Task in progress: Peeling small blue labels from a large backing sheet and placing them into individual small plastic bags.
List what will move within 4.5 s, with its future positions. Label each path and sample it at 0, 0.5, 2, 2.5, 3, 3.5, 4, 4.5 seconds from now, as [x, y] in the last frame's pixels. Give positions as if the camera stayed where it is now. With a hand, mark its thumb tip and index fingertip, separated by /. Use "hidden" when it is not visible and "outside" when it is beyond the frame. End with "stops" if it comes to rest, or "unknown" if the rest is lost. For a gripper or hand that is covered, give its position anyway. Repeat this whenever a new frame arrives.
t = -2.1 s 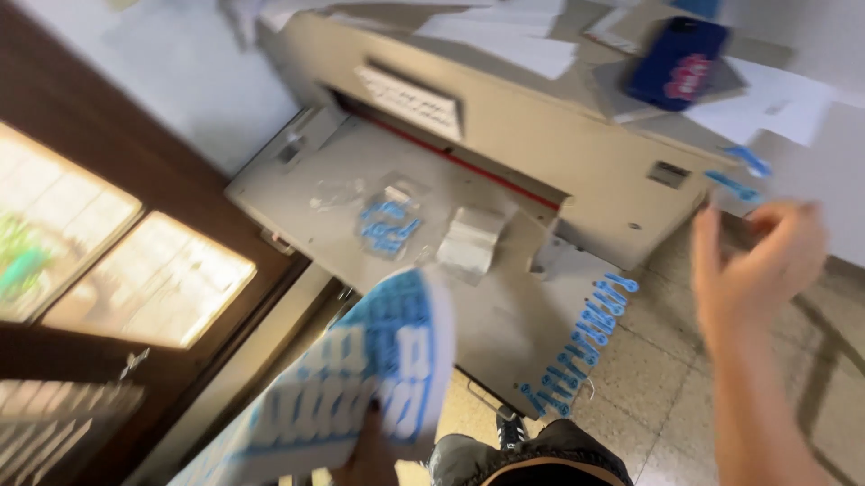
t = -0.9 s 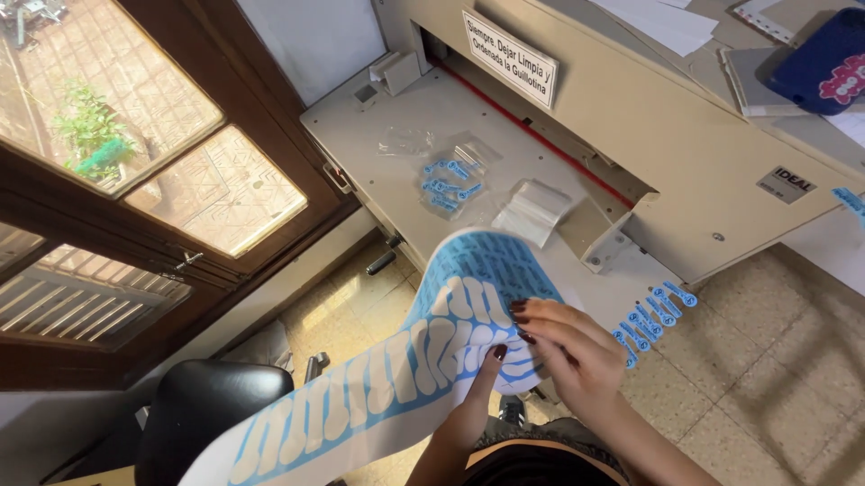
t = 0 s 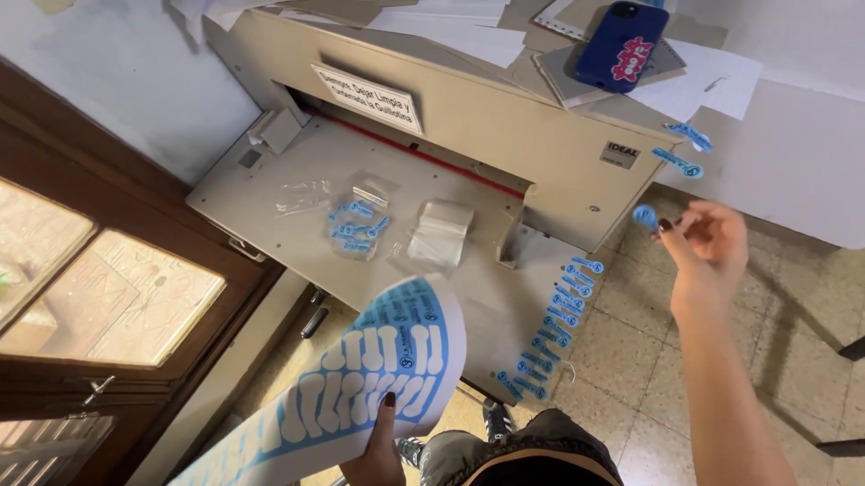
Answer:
large backing sheet of blue labels: [358, 385] [377, 362] [381, 369] outside [419, 11] [397, 55] stops
small blue label: [649, 219] [660, 163] [663, 178] stops
small blue label: hidden hidden [502, 301] [680, 375] [570, 394] [489, 359] [453, 358] [455, 355]
left hand: [391, 410]/[364, 394] [394, 396]/[347, 401] [446, 399]/[377, 363] outside [396, 48]/[397, 49] [444, 338]/[461, 335] [454, 354]/[457, 363] [441, 351]/[448, 353]
right hand: [667, 228]/[691, 210] [663, 171]/[682, 166] [519, 304]/[513, 312] [708, 384]/[705, 380] [593, 399]/[591, 398] [483, 365]/[498, 353] [440, 378]/[459, 355] [462, 365]/[469, 362]

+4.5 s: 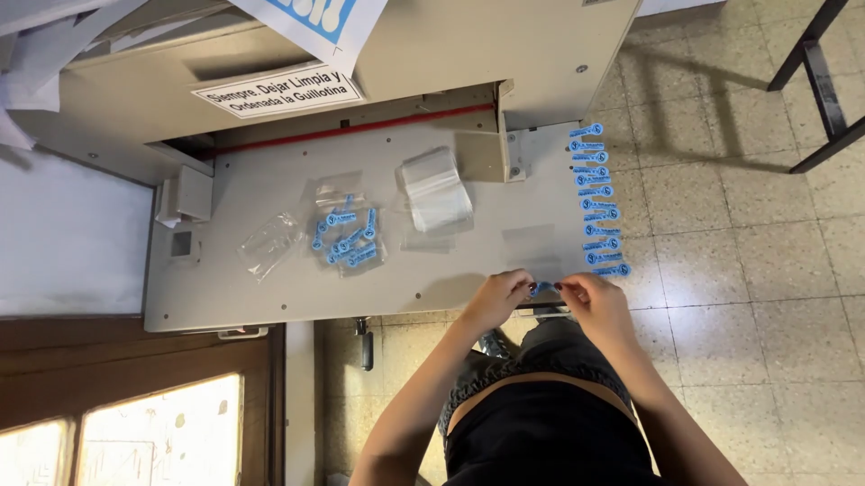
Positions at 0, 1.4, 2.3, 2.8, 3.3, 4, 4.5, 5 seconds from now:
small clear plastic bag: [531, 255] [531, 255] [532, 251] [330, 209] [328, 198] hidden hidden hidden
left hand: [529, 292]/[534, 289] [527, 283]/[518, 286] [537, 308]/[542, 282] [313, 244]/[312, 229] [406, 247]/[405, 225] [425, 228]/[432, 212] [453, 245]/[441, 212] [450, 231]/[450, 228]
right hand: [558, 290]/[560, 283] [554, 283]/[558, 284] [553, 281]/[574, 284] [617, 272]/[622, 291] [614, 270]/[617, 279] [605, 285]/[608, 294] [606, 283]/[612, 295] [623, 281]/[620, 285]

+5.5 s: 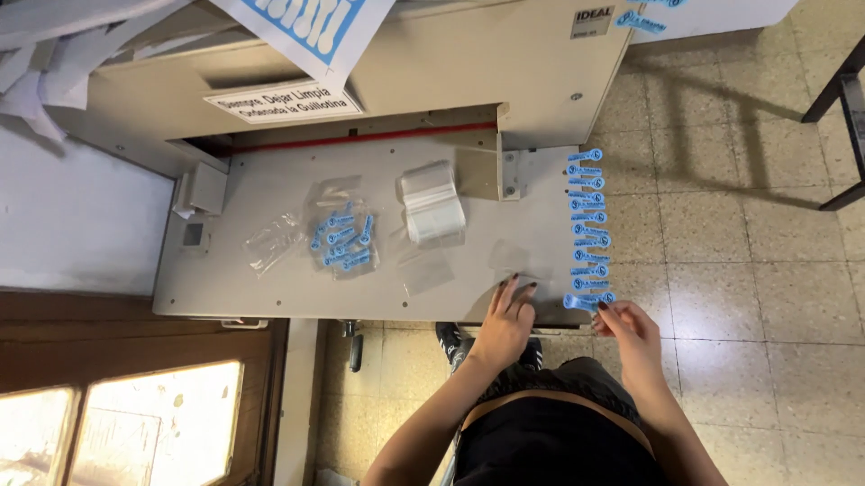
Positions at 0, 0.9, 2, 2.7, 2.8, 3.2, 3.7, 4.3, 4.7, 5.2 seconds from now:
small blue label: [581, 302] [525, 295] [525, 299] [525, 299] [525, 299] [524, 297] [525, 298] [522, 297] hidden hidden
small blue label: [601, 297] [601, 297] [601, 297] [601, 297] [601, 297] [601, 297] [601, 297] [589, 285] [593, 297] [416, 258]
small clear plastic bag: [514, 267] [522, 273] [522, 273] [522, 273] [522, 273] [522, 273] [522, 273] [521, 274] [488, 304] [265, 220]
left hand: [530, 314]/[527, 313] [499, 293]/[502, 286] [505, 299]/[504, 297] [508, 301]/[508, 303] [509, 302]/[508, 304] [510, 302]/[508, 305] [509, 301]/[507, 305] [507, 301]/[494, 312] [506, 317]/[511, 316] [278, 246]/[270, 230]
right hand: [599, 306]/[597, 315] [546, 292]/[544, 298] [545, 296]/[544, 300] [543, 297]/[546, 302] [543, 297]/[546, 302] [541, 297]/[546, 303] [541, 296]/[545, 304] [580, 292]/[591, 298] [604, 294]/[609, 297] [425, 308]/[414, 270]

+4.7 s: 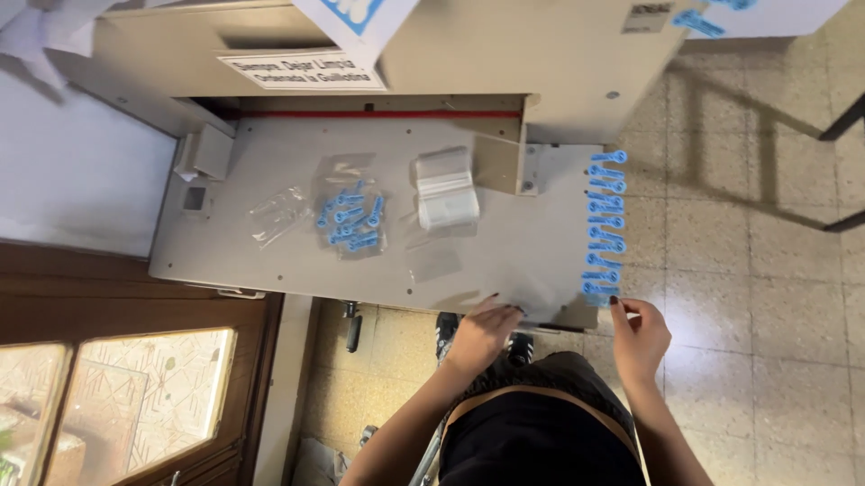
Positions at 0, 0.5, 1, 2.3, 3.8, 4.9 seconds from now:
small blue label: [601, 301] [420, 244] [519, 280] [558, 283] [528, 282] [522, 301]
small clear plastic bag: [497, 300] [276, 193] [340, 193] [350, 192] hidden hidden
small clear plastic bag: [434, 259] [426, 259] [514, 263] [528, 274] stops
left hand: [513, 314]/[518, 313] [286, 220]/[279, 204] [358, 248]/[370, 222] [513, 315]/[524, 274] [516, 288]/[513, 289] [508, 300]/[507, 299]
right hand: [615, 300]/[619, 304] [431, 297]/[424, 258] [500, 333]/[516, 301] [555, 334]/[556, 303] [543, 304]/[555, 281] [538, 299]/[535, 296]

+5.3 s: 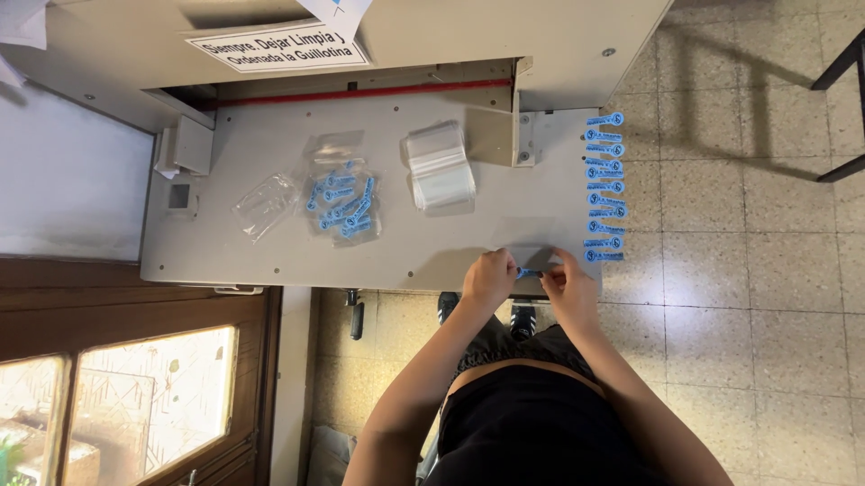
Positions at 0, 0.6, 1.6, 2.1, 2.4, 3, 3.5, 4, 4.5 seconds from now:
small blue label: [604, 257] [604, 257] [604, 257] [604, 257] [604, 257] [602, 255] [607, 261] [569, 230] [561, 223]
left hand: [510, 269]/[510, 274] [511, 272]/[510, 274] [513, 270]/[510, 273] [515, 269]/[510, 277] [516, 267]/[506, 268] [523, 303]/[533, 273] [524, 302]/[551, 278] [507, 310]/[527, 291] [502, 315]/[522, 297]
right hand: [545, 274]/[551, 256] [546, 274]/[555, 251] [546, 274]/[552, 252] [547, 273]/[555, 255] [549, 272]/[558, 257] [603, 252]/[614, 256] [617, 257]/[623, 260] [551, 271]/[558, 236] [543, 283]/[557, 228]

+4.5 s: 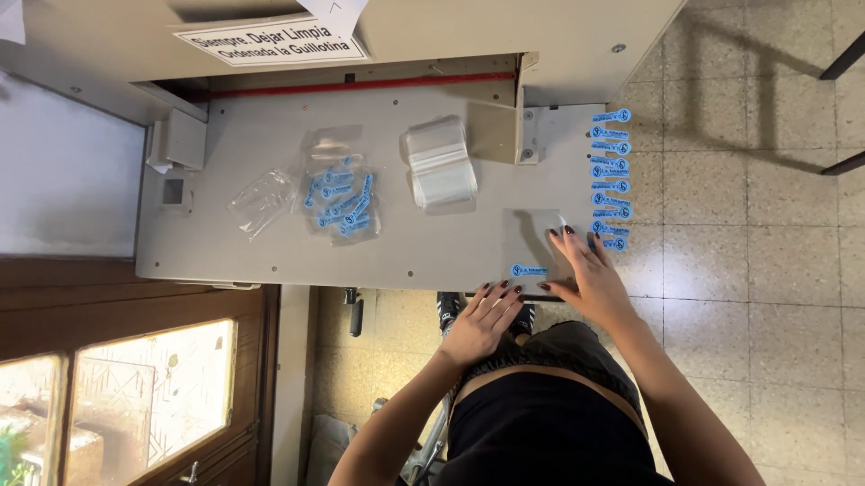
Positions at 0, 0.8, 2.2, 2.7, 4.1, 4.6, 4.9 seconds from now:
small blue label: [564, 223] [561, 225] hidden hidden [553, 264] [550, 262] [540, 272]
small clear plastic bag: [531, 244] [531, 244] [310, 182] [332, 170] stops
small clear plastic bag: hidden hidden [425, 174] [417, 165] [532, 246] stops
left hand: [502, 317]/[522, 299] [511, 319]/[521, 306] [288, 200]/[279, 196] [397, 220]/[398, 211] [517, 273]/[534, 239] [517, 279]/[522, 256] [527, 274]/[524, 271]
right hand: [544, 283]/[559, 228] [544, 285]/[559, 233] [436, 210]/[430, 167] [437, 192]/[425, 163] [554, 298]/[561, 276] [568, 265]/[563, 265] [560, 273]/[553, 269]

